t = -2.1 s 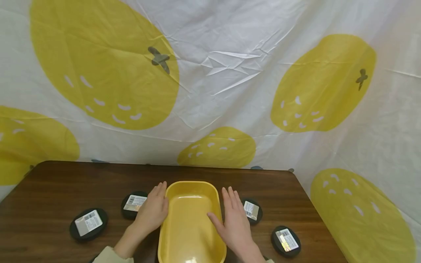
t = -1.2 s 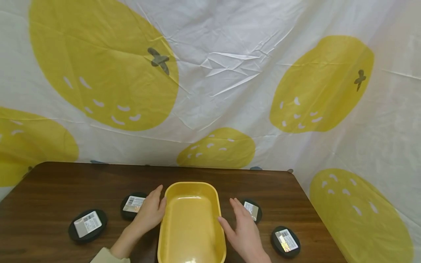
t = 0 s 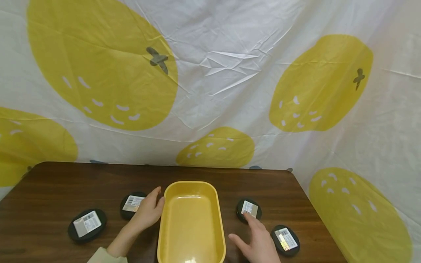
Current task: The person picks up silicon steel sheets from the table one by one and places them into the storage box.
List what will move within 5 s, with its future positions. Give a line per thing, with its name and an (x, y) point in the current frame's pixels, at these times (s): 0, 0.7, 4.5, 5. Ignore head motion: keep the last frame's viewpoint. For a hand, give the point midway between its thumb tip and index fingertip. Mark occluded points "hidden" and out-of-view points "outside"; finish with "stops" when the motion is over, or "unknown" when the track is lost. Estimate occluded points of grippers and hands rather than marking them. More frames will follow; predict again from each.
left hand: (163, 187) (162, 188) (168, 199) (167, 199)
right hand: (231, 217) (241, 229) unknown

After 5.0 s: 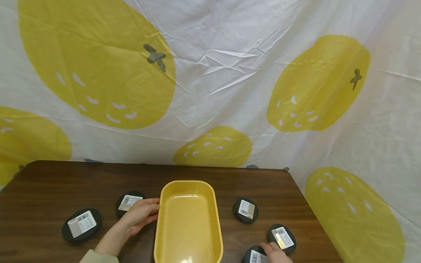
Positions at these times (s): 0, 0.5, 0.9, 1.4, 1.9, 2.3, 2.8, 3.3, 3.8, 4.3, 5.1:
black round steel disc with white label: hidden (261, 251) (261, 247) (264, 240) (263, 235) (258, 230) (248, 223) (238, 217) (225, 215) (216, 213) (201, 215)

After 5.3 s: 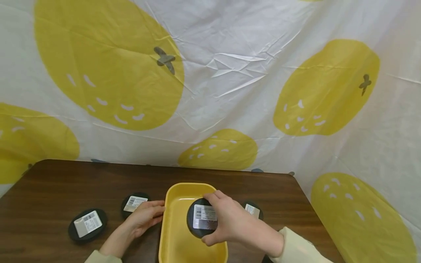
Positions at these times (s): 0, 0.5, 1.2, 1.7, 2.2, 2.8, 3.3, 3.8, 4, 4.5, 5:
black round steel disc with white label: (204, 218) (199, 221) (197, 227) (196, 230) (196, 234) (194, 240) (193, 242) (192, 245) (191, 246) stops
right hand: (200, 211) (197, 214) (195, 220) (194, 223) (194, 227) (192, 233) (191, 237) (190, 240) (189, 241) stops

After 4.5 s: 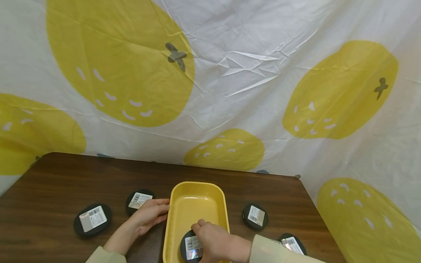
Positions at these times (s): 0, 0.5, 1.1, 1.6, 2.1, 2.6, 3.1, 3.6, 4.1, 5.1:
right hand: (193, 242) (192, 243) (190, 245) (191, 245) (191, 246) (192, 245) (194, 242) (194, 242) (194, 235) (203, 224)

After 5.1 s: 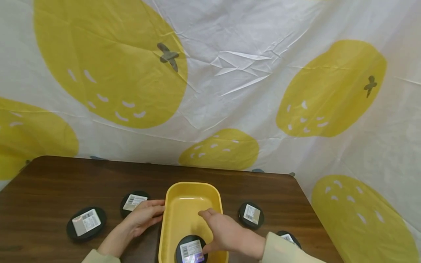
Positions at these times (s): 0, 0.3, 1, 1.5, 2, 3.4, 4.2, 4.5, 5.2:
right hand: (198, 224) (202, 222) (212, 214) (222, 209) (230, 204) (250, 203) (251, 205) (250, 206) (248, 208)

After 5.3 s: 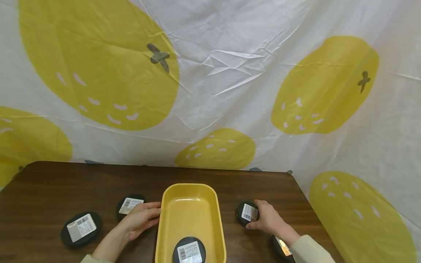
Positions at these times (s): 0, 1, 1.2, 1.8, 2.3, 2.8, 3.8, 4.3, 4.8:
black round steel disc with white label: (248, 213) (247, 212) (247, 212) (247, 212) (247, 214) (250, 212) (250, 203) (252, 200) (251, 199)
right hand: (245, 208) (244, 209) (244, 209) (244, 209) (244, 210) (246, 208) (247, 198) (248, 194) (248, 193)

